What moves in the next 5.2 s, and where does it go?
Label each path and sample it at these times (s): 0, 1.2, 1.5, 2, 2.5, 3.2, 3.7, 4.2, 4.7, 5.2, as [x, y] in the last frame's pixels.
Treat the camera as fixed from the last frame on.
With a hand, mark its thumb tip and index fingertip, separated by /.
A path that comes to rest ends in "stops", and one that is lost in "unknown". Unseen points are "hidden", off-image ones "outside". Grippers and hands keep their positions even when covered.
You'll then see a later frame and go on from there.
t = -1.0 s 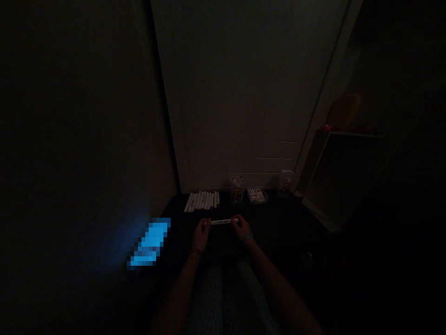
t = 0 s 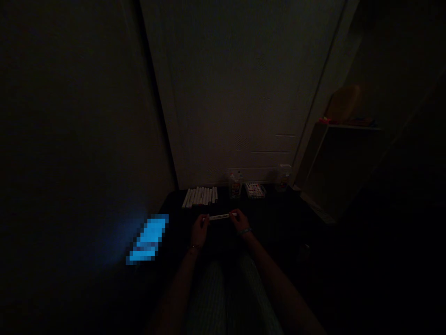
white marker pen: [219, 217] [219, 217] [220, 216] [220, 216] [221, 216] [219, 217] [219, 216] [219, 216] [222, 216] [231, 211]
left hand: [209, 218]/[210, 219] [209, 217]/[210, 219] [210, 217]/[210, 219] [211, 216]/[211, 219] [211, 217]/[211, 219] [209, 217]/[210, 217] [208, 217]/[210, 217] [209, 217]/[210, 218] [212, 218]/[213, 217] [224, 224]/[225, 223]

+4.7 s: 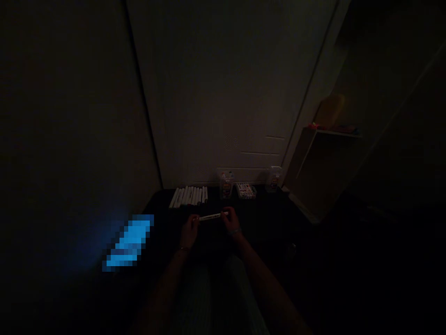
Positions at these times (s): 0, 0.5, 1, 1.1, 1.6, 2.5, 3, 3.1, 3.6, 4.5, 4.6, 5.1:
white marker pen: [210, 217] [221, 212] [205, 220] [204, 220] [209, 218] [211, 218] [209, 220] [209, 219] [210, 218] [207, 222] [208, 220] [213, 220]
left hand: [200, 219]/[201, 218] [212, 226]/[213, 224] [199, 217]/[199, 215] [196, 216]/[196, 216] [198, 217]/[198, 221] [203, 220]/[204, 220] [200, 220]/[201, 220] [199, 220]/[201, 219] [201, 220]/[202, 219] [196, 223]/[196, 221] [197, 223]/[197, 222] [200, 222]/[203, 222]
right hand: [224, 214]/[224, 210] [217, 216]/[214, 218] [213, 222]/[211, 221] [213, 222]/[211, 221] [224, 213]/[220, 214] [222, 215]/[220, 216] [220, 216]/[218, 217] [219, 217]/[218, 217] [223, 214]/[219, 215] [221, 219]/[219, 217] [221, 219]/[220, 217] [229, 215]/[226, 214]

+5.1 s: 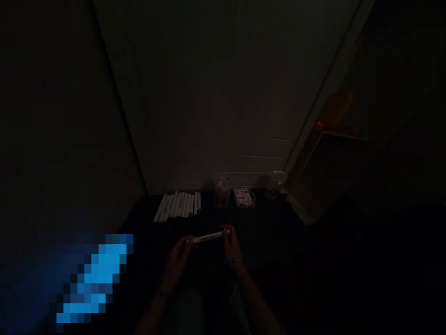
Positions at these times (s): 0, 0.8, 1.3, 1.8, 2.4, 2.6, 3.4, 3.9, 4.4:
white marker pen: [208, 237] [204, 235] [206, 232] [204, 233] [200, 232] stops
left hand: [193, 242]/[196, 239] [186, 239]/[191, 234] [188, 237]/[192, 234] [186, 236]/[192, 234] stops
right hand: [226, 231]/[223, 228] [225, 230]/[220, 227] [226, 228]/[221, 228] [224, 227]/[219, 229] [218, 229]/[217, 229] stops

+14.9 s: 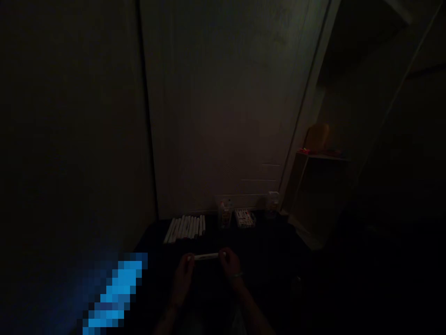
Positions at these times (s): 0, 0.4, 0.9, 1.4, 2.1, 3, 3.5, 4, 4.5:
white marker pen: [206, 257] [206, 259] [209, 256] [209, 257] [213, 256] stops
left hand: [194, 258]/[195, 256] [192, 260]/[192, 258] [197, 259]/[198, 258] [196, 260]/[196, 259] [193, 261]/[195, 260] [188, 239]/[187, 228] [186, 244]/[184, 232] [184, 236]/[177, 227] [190, 230]/[188, 221]
right hand: [222, 252]/[219, 254] [222, 254]/[219, 254] [224, 251]/[223, 250] [226, 251]/[223, 253] [233, 250]/[230, 249] [235, 246]/[230, 248] stops

